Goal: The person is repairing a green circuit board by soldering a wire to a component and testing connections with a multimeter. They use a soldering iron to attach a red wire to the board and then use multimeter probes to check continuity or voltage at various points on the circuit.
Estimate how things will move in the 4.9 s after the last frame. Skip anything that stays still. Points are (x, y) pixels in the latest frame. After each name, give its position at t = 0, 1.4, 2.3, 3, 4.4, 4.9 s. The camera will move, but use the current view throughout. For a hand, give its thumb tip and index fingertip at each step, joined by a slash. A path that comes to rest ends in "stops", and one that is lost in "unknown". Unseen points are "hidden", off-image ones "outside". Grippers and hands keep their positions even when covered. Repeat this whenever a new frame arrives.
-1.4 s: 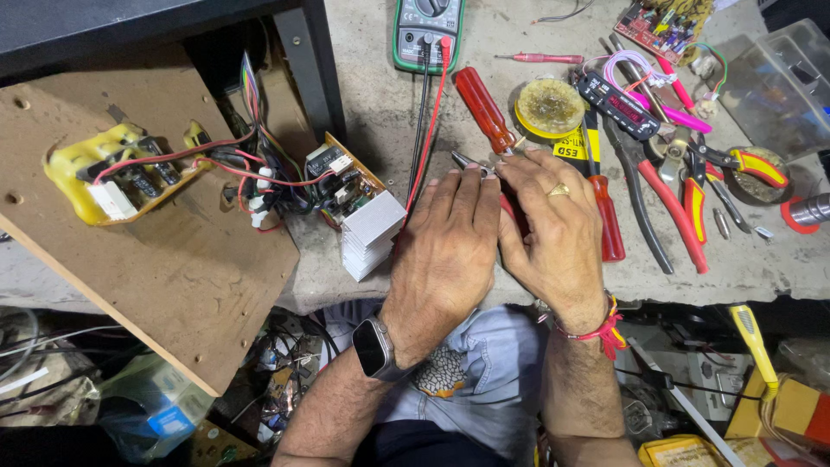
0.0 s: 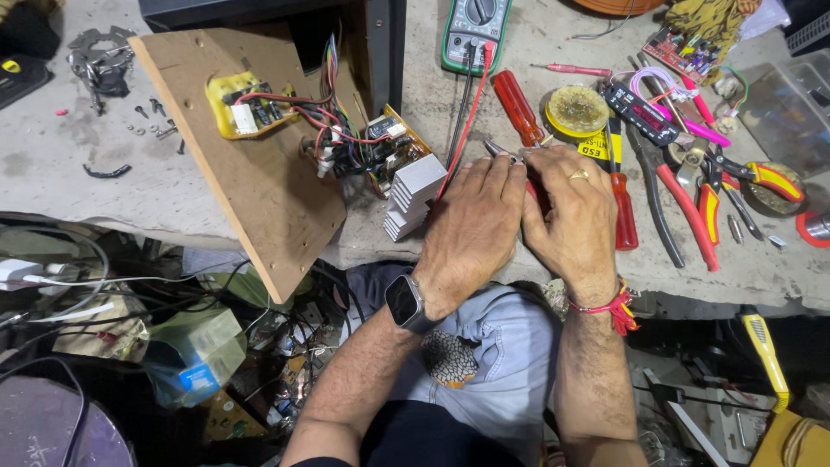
green circuit board with heatsink: (402, 166) (402, 166) (398, 180) (428, 162) (419, 150) (419, 150)
red-handled pliers: (527, 182) (577, 176) (688, 183) (720, 186) stops
red spool of solder wire: (816, 228) (816, 228) hidden hidden outside (555, 244)
left hand: (508, 217)/(513, 161) (454, 286)/(457, 269) (382, 214)/(381, 203) (407, 231)/(393, 185) (480, 323)/(460, 296) (532, 244)/(531, 203)
right hand: (523, 192)/(530, 157) (560, 180)/(589, 178) (661, 185)/(683, 170) (469, 203)/(495, 153) outside (537, 267)/(578, 228)

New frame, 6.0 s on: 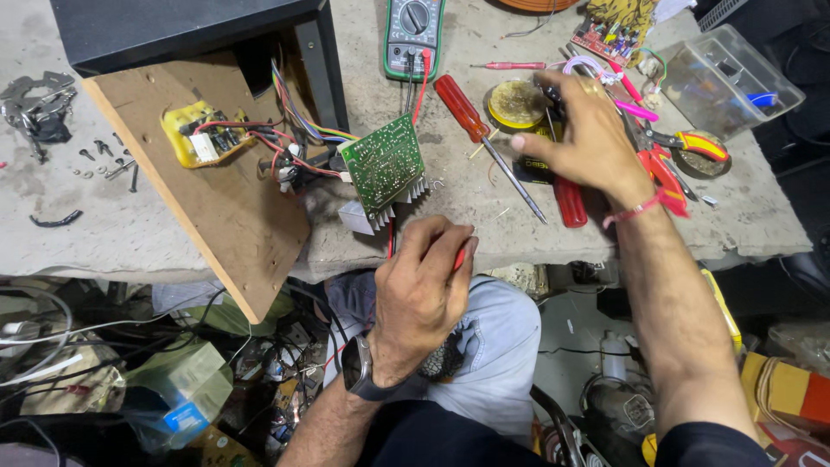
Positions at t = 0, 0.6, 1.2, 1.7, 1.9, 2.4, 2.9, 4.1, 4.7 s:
red spool of solder wire: (459, 257) (458, 253) (457, 248) (372, 291) (365, 297) (379, 282) (378, 279) (378, 282) (382, 283)
round yellow flux tin: (516, 104) (526, 161) (509, 211) (538, 126) stops
left hand: (471, 247)/(467, 225) (470, 234)/(459, 216) (466, 234)/(455, 216) (376, 265)/(365, 262) (370, 266)/(359, 263) (382, 249)/(374, 246) (399, 238)/(387, 245) (393, 243)/(383, 247) (396, 245)/(387, 251)
right hand: (521, 147)/(547, 79) (517, 202)/(543, 115) (494, 250)/(520, 170) (517, 168)/(572, 112) (613, 276)/(636, 259) (687, 314)/(662, 314) (655, 317)/(637, 310) (514, 163)/(496, 175) (504, 159)/(487, 177)

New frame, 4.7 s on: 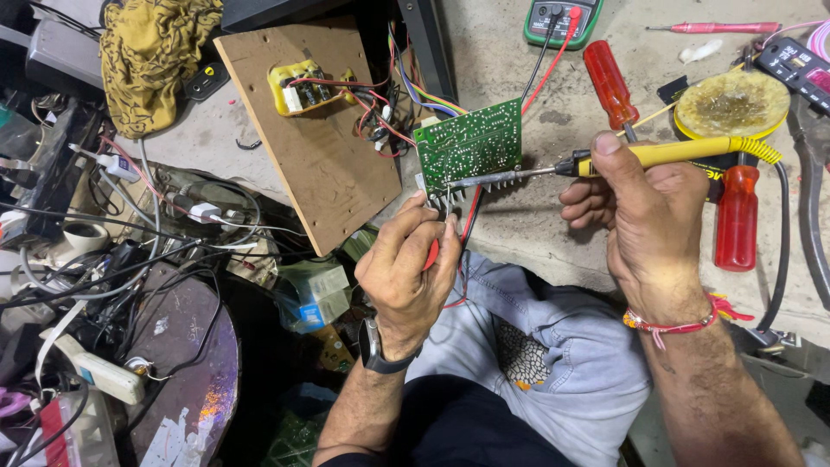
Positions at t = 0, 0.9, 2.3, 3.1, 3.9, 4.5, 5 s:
red spool of solder wire: (432, 253) (435, 251) (434, 250) (432, 249) (430, 242) (420, 243) (421, 240)
yellow soldering iron: (615, 161) (613, 179) (610, 181) (616, 182) (609, 181) (618, 184) (611, 183)
right hand: (608, 145)/(592, 165) (602, 166)/(590, 176) (602, 169)/(589, 177) (613, 169)/(601, 176) (597, 170)/(587, 180) (619, 173)/(608, 176) (607, 173)/(599, 178)

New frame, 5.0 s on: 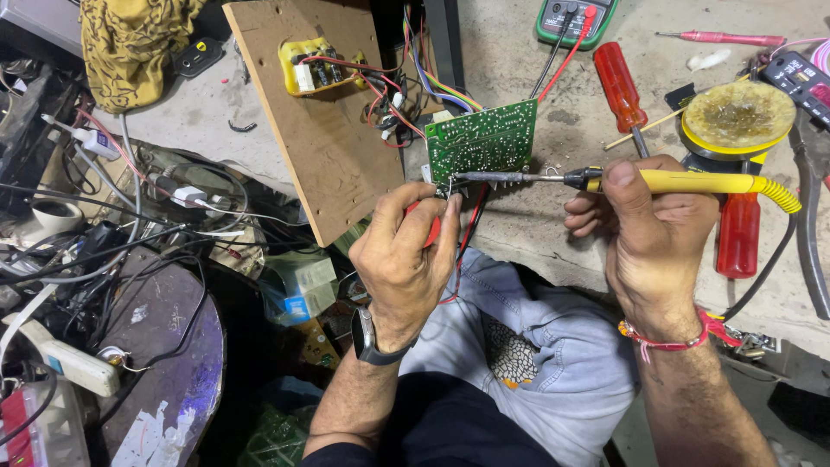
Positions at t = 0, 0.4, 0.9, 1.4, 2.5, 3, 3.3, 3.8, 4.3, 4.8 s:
red spool of solder wire: (429, 227) (431, 227) (430, 224) (428, 229) (418, 210) (419, 227) (417, 227) (419, 240) (418, 243) (422, 251)
yellow soldering iron: (625, 180) (622, 181) (617, 192) (629, 186) (614, 215) (633, 209) (620, 212) (615, 210) (606, 212) (601, 177)
left hand: (456, 202)/(442, 203) (455, 202)/(443, 204) (456, 200)/(442, 200) (454, 205)/(440, 205) (456, 204)/(439, 202) (450, 212)/(434, 210) (449, 212)/(433, 210) (446, 215)/(431, 211) (443, 217)/(425, 215) (444, 224)/(426, 221)
right hand: (624, 169)/(612, 175) (621, 169)/(609, 175) (604, 189)/(601, 193) (640, 178)/(624, 187) (595, 205)/(606, 217) (638, 199)/(633, 216) (616, 199)/(616, 218) (617, 208)/(618, 218) (609, 206)/(611, 217) (607, 160)/(614, 191)

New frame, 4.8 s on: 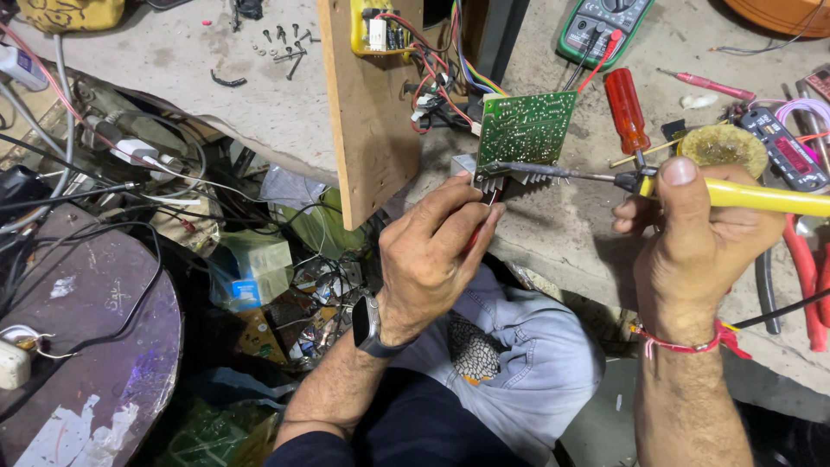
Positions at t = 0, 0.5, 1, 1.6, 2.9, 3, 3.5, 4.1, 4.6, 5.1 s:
red spool of solder wire: (472, 237) (464, 233) (472, 227) (484, 218) (454, 220) (453, 213) (456, 207) (455, 205) (455, 222) (458, 221)
yellow soldering iron: (664, 187) (670, 210) (652, 213) (653, 196) (651, 213) (651, 213) (647, 214) (648, 203) (654, 222) (647, 213)
left hand: (498, 212)/(484, 207) (492, 211)/(479, 203) (492, 205)/(477, 199) (491, 206)/(477, 195) (473, 213)/(470, 195) (471, 210)/(471, 189) (473, 208)/(474, 186) (471, 207)/(473, 183) (477, 202)/(464, 187) (478, 209)/(471, 193)
right hand: (681, 171)/(669, 202) (700, 195)/(679, 221) (675, 196)/(658, 224) (664, 176)/(655, 210) (669, 199)/(655, 221) (668, 199)/(652, 222) (662, 205)/(649, 223) (658, 192)/(649, 214) (676, 215)/(662, 231) (661, 203)/(649, 223)

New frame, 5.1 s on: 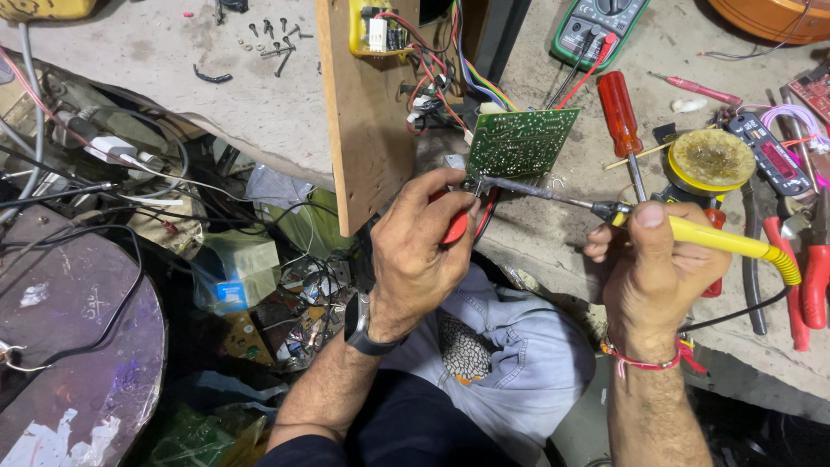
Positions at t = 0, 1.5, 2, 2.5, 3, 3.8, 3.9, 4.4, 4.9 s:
red spool of solder wire: (453, 224) (456, 214) (457, 213) (454, 212) (453, 210) (436, 232) (431, 241) (566, 291) outside
yellow soldering iron: (638, 218) (589, 281) (582, 273) (579, 270) (574, 271) (614, 291) (614, 291) (764, 402) outside
left hand: (472, 212)/(467, 196) (474, 208)/(475, 190) (476, 204)/(476, 188) (473, 208)/(473, 187) (465, 208)/(470, 185) (460, 215)/(452, 202) (458, 219)/(448, 210) (587, 286)/(598, 244) (817, 271)/outside
right hand: (653, 209)/(639, 227) (621, 287)/(591, 279) (615, 278)/(580, 269) (608, 274)/(576, 268) (594, 277)/(569, 269) (648, 309)/(606, 290) (648, 310)/(611, 292) (804, 440)/(732, 403) outside

